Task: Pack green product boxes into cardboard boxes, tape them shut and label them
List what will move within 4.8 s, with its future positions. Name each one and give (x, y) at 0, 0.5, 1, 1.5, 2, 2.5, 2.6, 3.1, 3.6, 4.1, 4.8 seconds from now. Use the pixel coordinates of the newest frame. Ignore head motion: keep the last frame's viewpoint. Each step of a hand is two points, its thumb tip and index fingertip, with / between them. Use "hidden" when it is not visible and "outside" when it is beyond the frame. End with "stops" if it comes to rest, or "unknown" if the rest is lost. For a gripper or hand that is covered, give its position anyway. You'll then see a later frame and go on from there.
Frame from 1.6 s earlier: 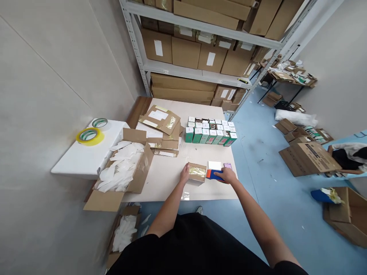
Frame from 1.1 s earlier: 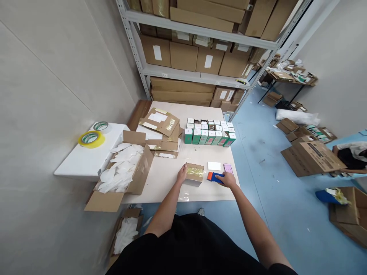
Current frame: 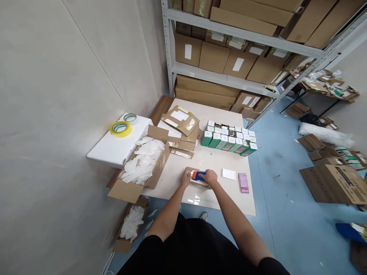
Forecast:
small taped cardboard box: (197, 179) (210, 181) (211, 180) (208, 179) (196, 173) (194, 175) (197, 175) (200, 173) stops
blue and orange tape dispenser: (199, 176) (213, 179) (239, 190) (235, 190) (208, 177) (198, 172) (201, 172) (226, 177) (213, 176) (225, 186) (229, 192)
left hand: (191, 170)/(188, 166) (203, 173)/(199, 169) (202, 172)/(199, 168) (200, 172)/(195, 168) (189, 166)/(188, 163) stops
right hand: (199, 174)/(205, 175) (214, 178)/(220, 180) (240, 189)/(245, 191) (235, 187)/(241, 192) (210, 175)/(215, 178) (198, 170)/(205, 171) (200, 170)/(207, 172) (225, 175)/(231, 177) (214, 176)/(217, 175) (228, 190)/(228, 188) (208, 177)/(208, 173)

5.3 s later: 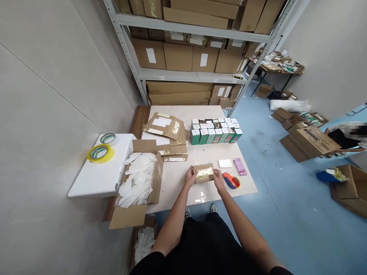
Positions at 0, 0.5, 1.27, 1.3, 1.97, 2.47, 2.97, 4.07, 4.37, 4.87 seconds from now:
small taped cardboard box: (204, 173) (208, 164) stops
white adhesive label: (225, 163) (225, 163) (225, 160) (225, 160) (233, 157) (244, 155) (253, 150) (233, 140) (236, 139) (237, 140)
left hand: (197, 170)/(192, 165) (204, 174)/(203, 169) (223, 162)/(219, 159) (223, 161)/(219, 159) (231, 160)/(231, 160) (238, 155)/(234, 155) (237, 149)/(234, 150) (235, 145)/(230, 146) (240, 144)/(234, 145) (240, 144)/(234, 145)
right hand: (212, 174)/(212, 169) (216, 177)/(217, 166) (231, 170)/(227, 167) (230, 170)/(226, 166) (236, 160)/(235, 158) (249, 153)/(246, 155) (255, 149)/(251, 150) (244, 147)/(241, 149) stops

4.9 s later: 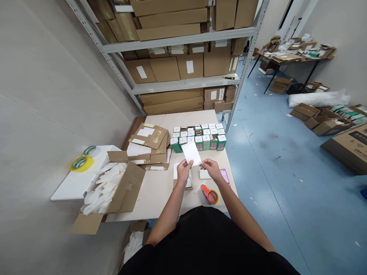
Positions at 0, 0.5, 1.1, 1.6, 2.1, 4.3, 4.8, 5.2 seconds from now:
white adhesive label: (192, 154) (191, 154) (196, 163) (195, 165) (171, 170) outside outside (80, 227)
left hand: (193, 160)/(193, 160) (193, 160)/(192, 159) (198, 165)/(198, 164) (196, 165)/(197, 163) (166, 166)/(170, 171) outside outside (97, 227)/(82, 224)
right hand: (202, 163)/(202, 165) (201, 163)/(201, 164) (200, 164)/(200, 166) (197, 165)/(197, 166) (176, 167)/(179, 165) unknown

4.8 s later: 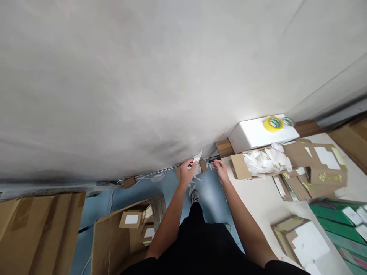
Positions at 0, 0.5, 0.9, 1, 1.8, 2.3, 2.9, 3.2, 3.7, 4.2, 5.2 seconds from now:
small taped cardboard box: (301, 243) (301, 243) (301, 243) (301, 243) (301, 243) (301, 243) (301, 243) (301, 243) (304, 235) (299, 223) (292, 211)
white adhesive label: (197, 159) (281, 189) outside outside (303, 234) (297, 230) (294, 228) (294, 228) (291, 229) (288, 213) hidden
left hand: (196, 162)/(197, 162) (280, 200)/(277, 184) (365, 272)/(351, 236) (366, 272)/(348, 238) (293, 231)/(294, 224) (288, 228)/(288, 222) (286, 227)/(285, 224) (288, 229)/(284, 225) (284, 228)/(292, 225) (291, 221)/(290, 215) (280, 212)/(279, 200)
right hand: (214, 162)/(214, 162) (293, 202)/(282, 199) outside outside (298, 239)/(304, 248) (292, 237)/(299, 246) (288, 235)/(291, 241) (288, 234)/(288, 241) (288, 240)/(290, 247) (291, 236)/(294, 235) (287, 223)/(288, 218)

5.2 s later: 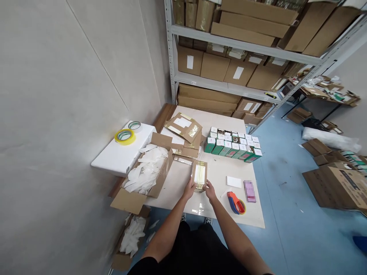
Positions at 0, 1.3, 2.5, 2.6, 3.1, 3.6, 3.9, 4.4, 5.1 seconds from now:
small taped cardboard box: (200, 175) (165, 221) hidden hidden hidden hidden hidden hidden hidden
left hand: (197, 184)/(193, 176) (173, 242)/(145, 248) unknown
right hand: (203, 185)/(204, 179) (186, 228)/(180, 213) unknown

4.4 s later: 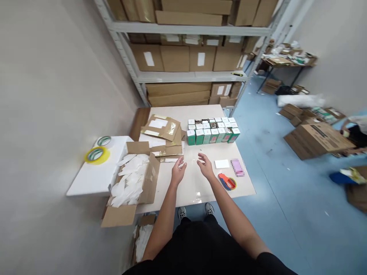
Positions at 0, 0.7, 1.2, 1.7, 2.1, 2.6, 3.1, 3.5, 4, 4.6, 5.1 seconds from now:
blue and orange tape dispenser: (227, 182) (226, 181) (225, 175) (227, 167) (224, 163) (222, 163) (221, 164) (214, 158) (169, 162) (108, 175) (96, 183)
left hand: (186, 163)/(184, 157) (204, 172)/(202, 167) (215, 169)/(213, 167) (236, 164)/(233, 163) (237, 165)/(233, 166) (234, 159)/(232, 162) (231, 155)/(230, 155) (208, 161)/(205, 150) (138, 179)/(135, 170) (58, 225)/(61, 215) (61, 222)/(66, 212)
right hand: (198, 162)/(198, 155) (225, 184)/(227, 183) (231, 180)/(231, 179) (238, 176)/(236, 175) (235, 173)/(233, 171) (235, 173)/(232, 169) (233, 172)/(230, 171) (221, 167)/(220, 165) (170, 172)/(171, 167) (106, 184)/(104, 182) (93, 187)/(88, 179)

